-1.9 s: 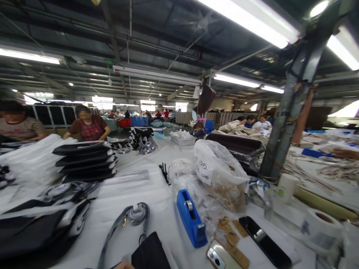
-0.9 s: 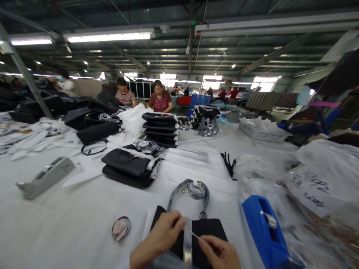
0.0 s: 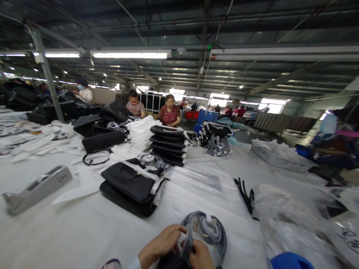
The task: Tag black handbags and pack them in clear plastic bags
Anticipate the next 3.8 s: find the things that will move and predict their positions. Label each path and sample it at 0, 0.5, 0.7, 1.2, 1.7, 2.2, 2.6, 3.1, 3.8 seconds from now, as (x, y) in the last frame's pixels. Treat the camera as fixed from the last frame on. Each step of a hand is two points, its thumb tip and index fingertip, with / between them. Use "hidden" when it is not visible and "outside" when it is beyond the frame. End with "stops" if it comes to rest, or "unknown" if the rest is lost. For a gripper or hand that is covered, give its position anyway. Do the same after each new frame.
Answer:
black handbag with coiled strap: (175, 261) outside outside outside outside outside outside outside outside
paper hang tag with string: hidden hidden hidden outside outside (189, 266) (188, 238) (181, 243) outside
left hand: (184, 237)/(188, 238) (177, 242)/(178, 251) (182, 237)/(183, 244) (184, 236)/(181, 242) (180, 235)/(181, 239) (179, 244)/(181, 236) (181, 239)/(183, 228) (181, 242)/(187, 233) outside/(160, 267)
right hand: (183, 243)/(181, 253) (192, 257)/(191, 257) (184, 241)/(182, 242) (183, 240)/(181, 248) (194, 235)/(192, 251) (194, 259)/(190, 243) (190, 239)/(185, 238) (180, 237)/(177, 241) outside/(208, 267)

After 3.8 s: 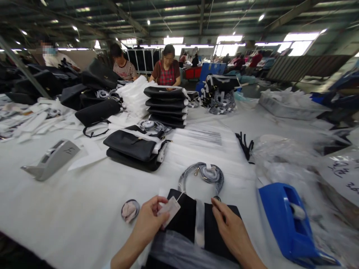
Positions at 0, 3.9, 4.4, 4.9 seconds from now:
black handbag with coiled strap: (194, 235) outside outside (206, 255)
left hand: (170, 212)/(169, 203) (158, 259)/(164, 230) (162, 236)/(159, 213) (185, 199)/(185, 190)

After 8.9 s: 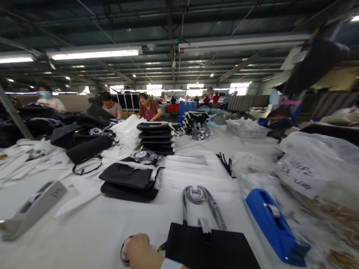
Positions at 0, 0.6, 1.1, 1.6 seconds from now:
black handbag with coiled strap: (210, 250) outside stops

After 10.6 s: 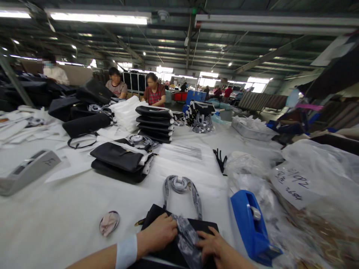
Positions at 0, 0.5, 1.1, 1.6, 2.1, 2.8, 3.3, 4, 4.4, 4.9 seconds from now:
black handbag with coiled strap: (179, 241) (187, 226) hidden hidden hidden hidden hidden hidden (180, 227) (180, 227)
left hand: (173, 235)/(173, 235) (177, 224)/(180, 226) (177, 173)/(178, 168) (176, 164)/(176, 165) (185, 165)/(182, 160) (187, 173)/(186, 161) (168, 159)/(170, 161) (170, 169)/(175, 166) (162, 180)/(162, 176) (162, 199)/(162, 200)
right hand: (211, 257)/(195, 260) (205, 220)/(202, 226) (195, 177)/(195, 178) (196, 164)/(197, 170) (198, 166)/(197, 169) (200, 172)/(198, 175) (205, 172)/(200, 173) (198, 183)/(196, 177) (206, 197)/(204, 195) unknown

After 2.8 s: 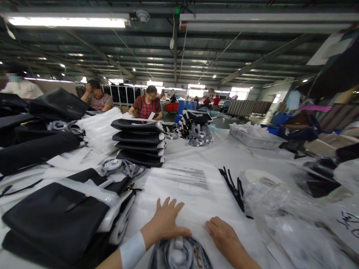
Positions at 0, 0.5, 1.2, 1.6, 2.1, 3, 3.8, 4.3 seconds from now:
clear plastic bag with printed text: (182, 198) (183, 199) (181, 199) (184, 209) (184, 209) (187, 203) (183, 191) (185, 196)
left hand: (189, 234)/(184, 203) (154, 201)/(159, 201) (159, 224)/(167, 214) outside/(140, 252) outside (171, 219)/(168, 222) (175, 203)/(175, 207) (180, 201)/(176, 208)
right hand: (210, 223)/(207, 228) (219, 223)/(210, 223) (210, 248)/(204, 233) outside unknown

